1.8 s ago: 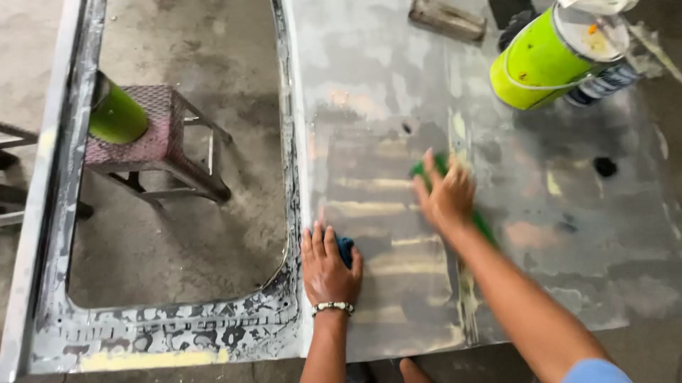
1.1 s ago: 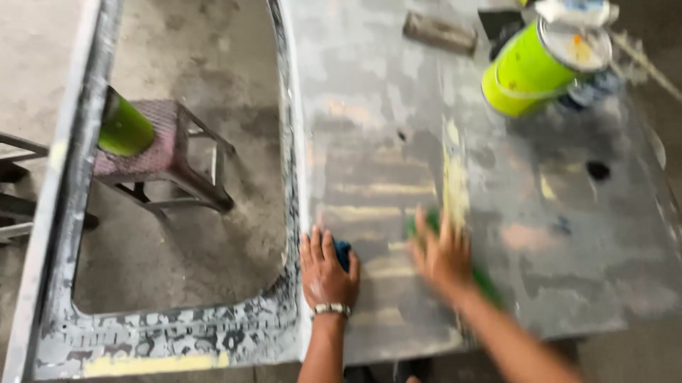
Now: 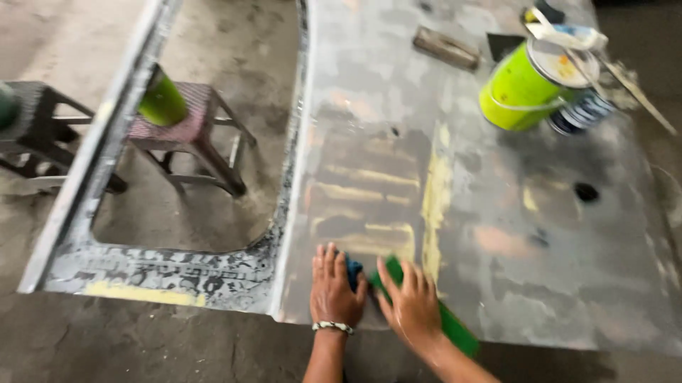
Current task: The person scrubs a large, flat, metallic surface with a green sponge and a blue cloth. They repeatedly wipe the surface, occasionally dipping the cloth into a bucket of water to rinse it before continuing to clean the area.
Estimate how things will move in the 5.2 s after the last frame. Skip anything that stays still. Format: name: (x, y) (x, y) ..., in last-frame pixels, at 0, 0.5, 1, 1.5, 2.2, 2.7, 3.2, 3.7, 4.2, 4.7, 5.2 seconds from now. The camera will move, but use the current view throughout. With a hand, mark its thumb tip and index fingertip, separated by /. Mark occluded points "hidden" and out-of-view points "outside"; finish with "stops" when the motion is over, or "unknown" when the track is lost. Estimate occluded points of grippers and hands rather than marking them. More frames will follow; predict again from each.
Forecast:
green sanding block with sandpaper: (424, 306) (434, 272) (409, 218) (326, 217) (326, 242) (327, 266) (340, 220) (331, 273) (329, 236) (331, 214) (330, 295)
blue cloth: (351, 272) (356, 260) (335, 257) (326, 287) (284, 301) (281, 334) (298, 336) (282, 337) (263, 316) (279, 302) (258, 317)
left hand: (359, 274)/(340, 252) (371, 266)/(337, 239) (349, 271)/(310, 237) (338, 296)/(312, 268) (288, 301)/(270, 286) (273, 337)/(267, 314) (289, 341)/(281, 319) (277, 337)/(258, 310) (260, 318)/(252, 288) (279, 305)/(270, 275) (257, 315)/(247, 293)
right hand: (384, 258)/(388, 226) (390, 262)/(392, 230) (367, 203)/(373, 174) (287, 223)/(280, 187) (293, 239)/(274, 215) (293, 300)/(262, 275) (301, 241)/(292, 227) (289, 301)/(270, 279) (295, 236)/(287, 212) (291, 215)/(293, 184) (295, 300)/(282, 267)

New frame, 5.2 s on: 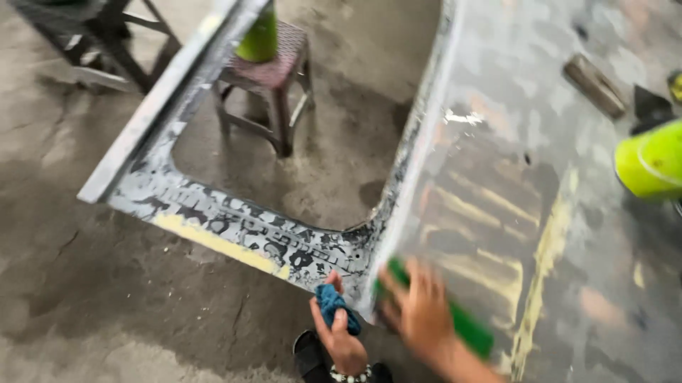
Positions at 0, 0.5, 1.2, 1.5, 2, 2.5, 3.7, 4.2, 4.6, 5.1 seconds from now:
green sanding block with sandpaper: (434, 310) (451, 338) (558, 280) (526, 289) (498, 322) (492, 319) (465, 241) (462, 312) (466, 312) (434, 295)
blue cloth: (337, 309) (353, 310) (464, 244) (464, 244) (464, 244) (464, 244) (360, 293) (367, 309) (395, 298) (471, 366)
left hand: (344, 309)/(329, 279) (358, 309)/(345, 283) (574, 333)/(555, 284) (512, 324)/(496, 298) (450, 295)/(436, 280) (432, 275)/(429, 271) (361, 305)/(352, 290) (385, 302)/(361, 297) (403, 295)/(387, 280) (446, 360)/(433, 327)
right hand: (384, 302)/(384, 265) (397, 335)/(391, 298) (582, 235)/(572, 231) (561, 254)/(562, 251) (461, 353)/(461, 294) (440, 353)/(451, 290) (415, 236)/(419, 202) (414, 320)/(407, 282) (414, 315)/(408, 291) (400, 310)/(375, 286)

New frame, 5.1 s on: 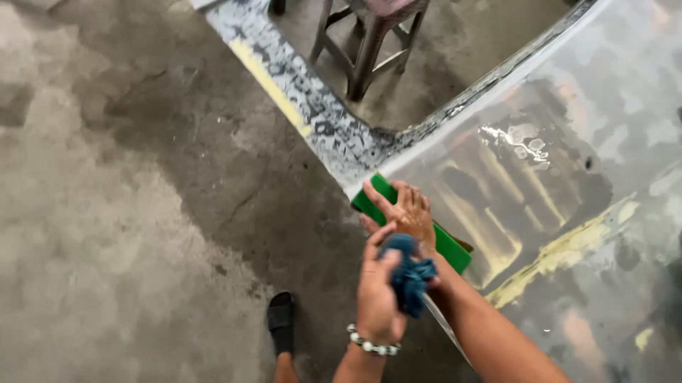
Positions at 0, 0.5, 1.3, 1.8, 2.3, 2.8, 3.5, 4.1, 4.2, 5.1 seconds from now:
green sanding block with sandpaper: (411, 223) (432, 250) (424, 231) (426, 226) (424, 240) (434, 194) (428, 212) (451, 194) (423, 248) (442, 213)
blue cloth: (408, 273) (467, 257) (477, 261) (403, 225) (364, 257) (366, 260) (374, 257) (409, 249) (428, 247) (377, 168)
left hand: (392, 249)/(396, 227) (483, 244)/(474, 249) (493, 254)/(477, 239) (398, 230)/(395, 205) (352, 249)/(352, 233) (355, 252)/(353, 239) (361, 248)/(363, 238) (418, 250)/(416, 237) (444, 234)/(444, 226) (388, 172)/(370, 144)
right hand: (375, 224)/(368, 184) (376, 233)/(378, 196) (378, 224)/(379, 184) (391, 224)/(394, 194) (384, 231)/(370, 191) (381, 200)/(386, 161) (385, 197)/(394, 161) (403, 176)/(420, 143) (388, 215)/(401, 180) (409, 176)/(432, 151)

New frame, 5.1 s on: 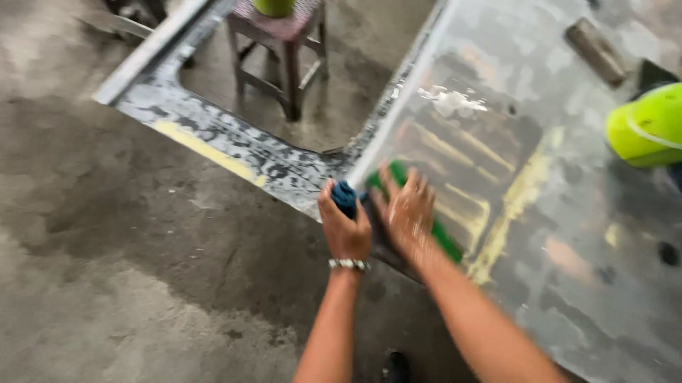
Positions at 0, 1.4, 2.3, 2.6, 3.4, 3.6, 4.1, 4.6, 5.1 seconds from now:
green sanding block with sandpaper: (416, 213) (503, 244) (463, 323) (499, 344) (448, 292) (499, 332) (461, 303) (382, 261) (366, 259)
blue cloth: (344, 199) (381, 210) (383, 207) (383, 208) (340, 200) (322, 254) (325, 305) (318, 311) (311, 298)
left hand: (356, 199)/(330, 182) (389, 216)/(374, 191) (391, 217)/(381, 191) (392, 217)/(384, 196) (346, 196)/(336, 181) (326, 250)/(318, 235) (324, 299)/(316, 287) (315, 306)/(303, 294) (319, 294)/(303, 282)
right hand: (374, 192)/(384, 162) (464, 218)/(483, 193) (417, 296)/(428, 265) (441, 324)/(442, 299) (388, 290)/(375, 275) (443, 336)/(423, 316) (409, 308)/(385, 290) (326, 265)/(314, 248) (329, 264)/(308, 245)

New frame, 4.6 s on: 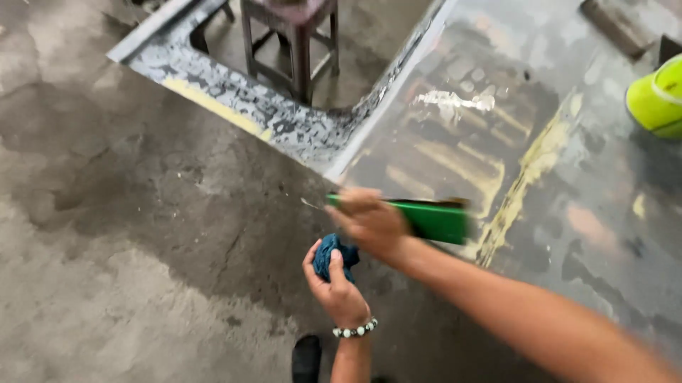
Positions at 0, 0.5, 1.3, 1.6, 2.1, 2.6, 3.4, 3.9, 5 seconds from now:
green sanding block with sandpaper: (400, 216) (383, 212) (487, 272) (483, 233) (489, 240) (483, 224) (452, 201) (442, 178) (418, 214)
blue cloth: (335, 259) (328, 244) (343, 233) (380, 201) (401, 173) (402, 174) (396, 170) (382, 164) (358, 183)
left hand: (331, 252)/(321, 243) (336, 240)/(321, 229) (354, 230)/(341, 218) (392, 201)/(379, 187) (404, 183)/(398, 154) (405, 184)/(402, 158) (406, 175)/(395, 151) (393, 168)/(380, 151) (362, 182)/(355, 171)
right hand: (344, 219)/(332, 201) (346, 217)/(327, 196) (442, 267)/(446, 231) (438, 209)/(458, 178) (468, 195)/(486, 169) (442, 207)/(473, 169) (420, 184)/(433, 151) (402, 165)/(414, 133) (381, 199)/(390, 167)

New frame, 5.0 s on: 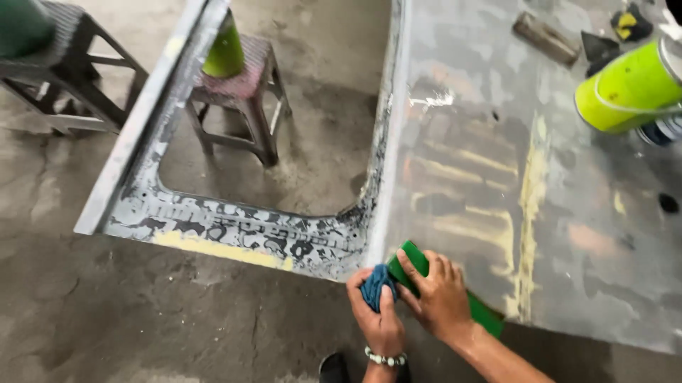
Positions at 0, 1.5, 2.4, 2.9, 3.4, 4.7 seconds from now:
green sanding block with sandpaper: (445, 289) (413, 298) (442, 200) (439, 144) (437, 156) (450, 105)
blue cloth: (378, 287) (355, 295) (401, 229) (398, 206) (395, 150) (415, 141)
left hand: (382, 285)/(369, 272) (354, 295)/(343, 283) (412, 231)/(395, 219) (408, 209)/(393, 199) (404, 146)/(388, 143) (426, 140)/(410, 130)
right hand: (399, 280)/(397, 245) (370, 274)/(378, 240) (406, 184)/(413, 154) (402, 130)/(410, 103) (404, 149)/(403, 122) (407, 107)/(415, 74)

